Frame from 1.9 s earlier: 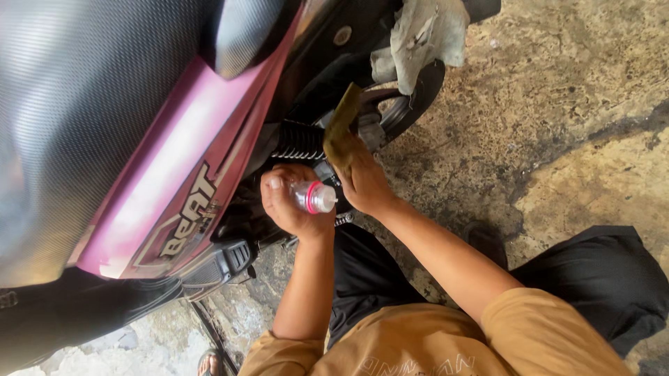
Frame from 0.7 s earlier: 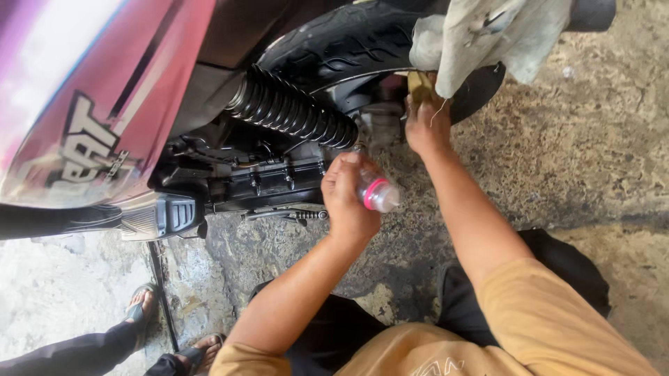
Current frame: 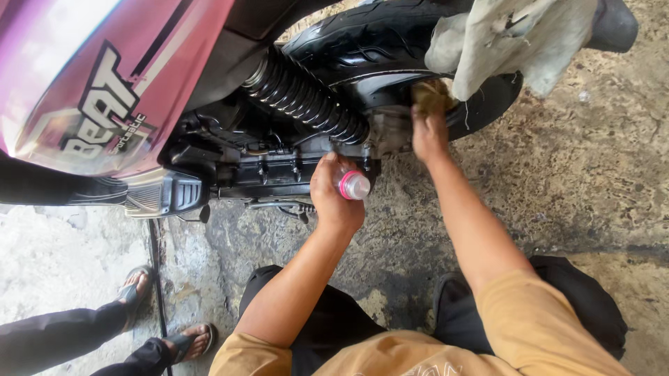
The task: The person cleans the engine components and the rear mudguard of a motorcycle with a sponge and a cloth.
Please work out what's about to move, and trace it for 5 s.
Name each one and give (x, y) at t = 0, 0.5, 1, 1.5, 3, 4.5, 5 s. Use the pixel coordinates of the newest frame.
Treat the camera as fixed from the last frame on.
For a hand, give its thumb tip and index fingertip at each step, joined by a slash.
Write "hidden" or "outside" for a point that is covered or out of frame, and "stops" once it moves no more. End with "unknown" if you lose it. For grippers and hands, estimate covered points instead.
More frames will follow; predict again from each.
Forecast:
small clear bottle with pink ring: (350, 183) (346, 188) (343, 200) (350, 197) (357, 183) (327, 162) (324, 167)
olive-yellow sponge: (431, 96) (441, 109) (418, 98) (406, 98) (405, 105) (380, 97) (416, 101)
motorcycle rear wheel: (397, 81) (397, 81) (397, 81) (397, 81) (397, 81) (385, 88) (382, 82)
left hand: (329, 156)/(340, 165) (325, 161)/(337, 169) (325, 170)/(333, 177) (331, 166)/(338, 176) (340, 154)/(347, 161) (302, 139)/(313, 145) (301, 141)/(312, 148)
right hand: (418, 107)/(429, 87) (431, 130)/(438, 114) (398, 104)/(416, 92) (395, 107)/(406, 107) (393, 130)/(407, 103) (411, 114)/(389, 93) (408, 140)/(415, 108)

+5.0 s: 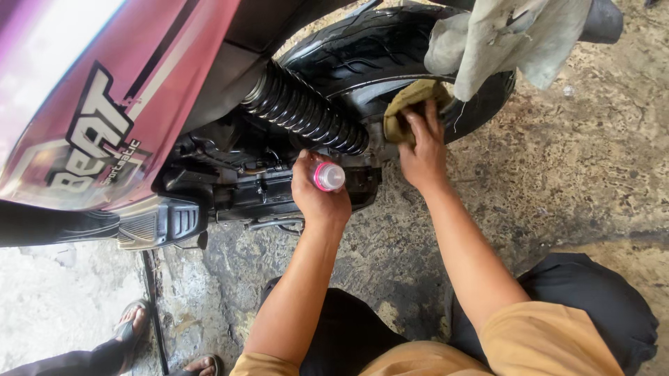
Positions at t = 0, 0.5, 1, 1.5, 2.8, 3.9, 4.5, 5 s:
small clear bottle with pink ring: (327, 175) (327, 187) (337, 185) (338, 191) (329, 204) (328, 177) (337, 187) (337, 186)
olive-yellow sponge: (410, 102) (413, 97) (389, 100) (405, 122) (419, 103) (387, 107) (431, 108) (424, 108)
left hand: (301, 151)/(314, 158) (302, 162)/(315, 169) (315, 162)/(324, 165) (316, 166)/(327, 170) (306, 174)/(318, 183) (304, 154)/(312, 156) (314, 161)/(324, 166) (314, 159)/(323, 164)
right hand: (406, 142)/(410, 109) (381, 119)/(433, 84) (372, 112)/(404, 96) (403, 103)/(397, 101) (420, 98)/(428, 94) (375, 133)/(378, 109) (436, 123)/(443, 98) (428, 125)/(434, 101)

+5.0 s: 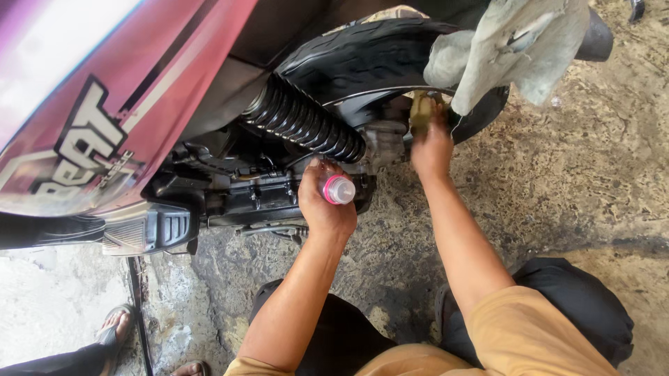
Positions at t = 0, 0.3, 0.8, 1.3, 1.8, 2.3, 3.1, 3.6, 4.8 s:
olive-yellow sponge: (423, 109) (410, 106) (375, 101) (358, 104) (425, 91) (432, 105) (423, 135) (361, 99) (382, 82)
motorcycle rear wheel: (385, 94) (384, 92) (384, 92) (375, 96) (387, 85) (388, 87) (374, 83) (363, 97) (380, 83)
right hand: (427, 126)/(433, 102) (391, 118)/(391, 110) (382, 119)/(378, 99) (383, 115)/(373, 91) (426, 109)/(434, 89) (439, 113)/(436, 107) (444, 126)/(436, 121) (397, 98)/(395, 94) (396, 82)/(390, 81)

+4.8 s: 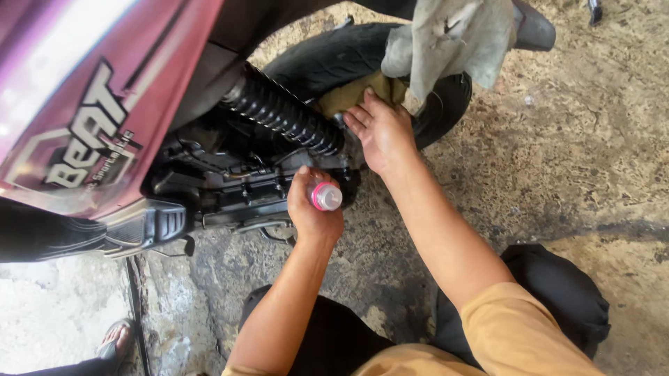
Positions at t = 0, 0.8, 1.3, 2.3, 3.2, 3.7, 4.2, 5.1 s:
small clear bottle with pink ring: (323, 195) (333, 195) (324, 198) (328, 188) (329, 190) (313, 180) (306, 182) (319, 183)
olive-yellow sponge: (358, 94) (363, 101) (360, 109) (355, 106) (375, 107) (420, 106) (343, 114) (352, 112)
motorcycle rear wheel: (358, 96) (361, 99) (360, 104) (362, 103) (379, 105) (369, 108) (354, 113) (369, 110)
left hand: (302, 168)/(313, 176) (311, 167)/(320, 175) (302, 172)/(313, 181) (305, 166)/(313, 170) (305, 171)/(314, 176) (285, 162)/(299, 166) (281, 164)/(291, 165) (293, 165)/(302, 167)
right hand: (370, 93)/(365, 93) (390, 104)/(390, 96) (374, 106)/(383, 93) (367, 101)/(369, 93) (370, 114)/(382, 97) (436, 110)/(429, 108) (348, 111)/(360, 102) (342, 122)/(343, 109)

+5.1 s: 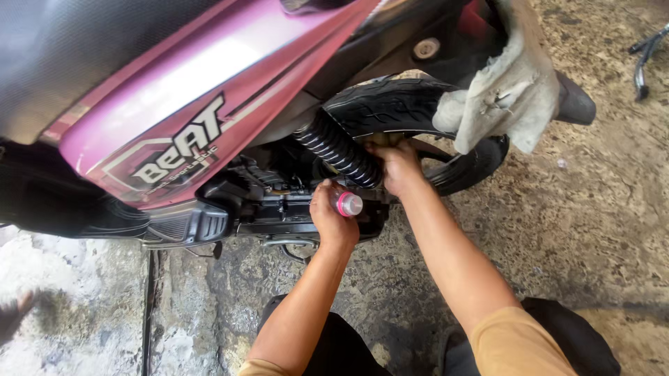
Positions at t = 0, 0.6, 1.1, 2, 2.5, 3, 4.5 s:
small clear bottle with pink ring: (346, 203) (340, 207) (339, 209) (328, 210) (327, 218) (317, 217) (318, 214)
olive-yellow sponge: (387, 140) hidden hidden (441, 139) (453, 158) (461, 148) (403, 160)
motorcycle rear wheel: (402, 141) (409, 149) (411, 150) (418, 134) (412, 131) stops
left hand: (325, 182)/(332, 185) (319, 189)/(325, 192) (317, 189)/(324, 195) (306, 191)/(315, 195) (306, 196)/(313, 200) (293, 196)/(302, 200) (296, 194)/(306, 197)
right hand: (375, 149)/(378, 136) (373, 148)/(364, 150) (377, 153)/(370, 154) (476, 149)/(472, 144) (474, 165)/(468, 154) (475, 158)/(474, 148) (402, 177)/(403, 168)

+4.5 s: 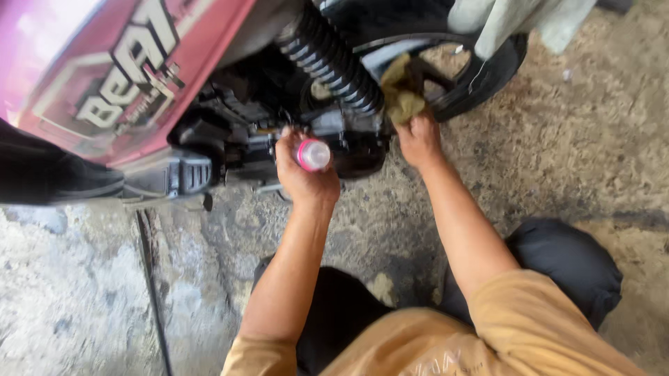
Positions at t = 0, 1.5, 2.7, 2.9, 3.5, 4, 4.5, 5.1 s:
small clear bottle with pink ring: (310, 154) (295, 151) (221, 174) (196, 186) (197, 183) (189, 182) (155, 197) (171, 195)
olive-yellow sponge: (400, 92) (424, 130) (236, 116) (207, 110) (225, 117) (231, 132) (163, 164) (257, 131)
left hand: (283, 131)/(294, 134) (266, 129)/(281, 137) (184, 164)/(200, 165) (158, 176)/(179, 175) (162, 171)/(181, 171) (152, 174)/(172, 172) (117, 194)/(137, 190) (133, 187)/(154, 184)
right hand: (399, 112)/(400, 102) (416, 134)/(412, 139) (258, 135)/(239, 114) (208, 117)/(190, 80) (237, 120)/(208, 92) (238, 134)/(216, 115) (177, 145)/(150, 132) (275, 151)/(262, 136)

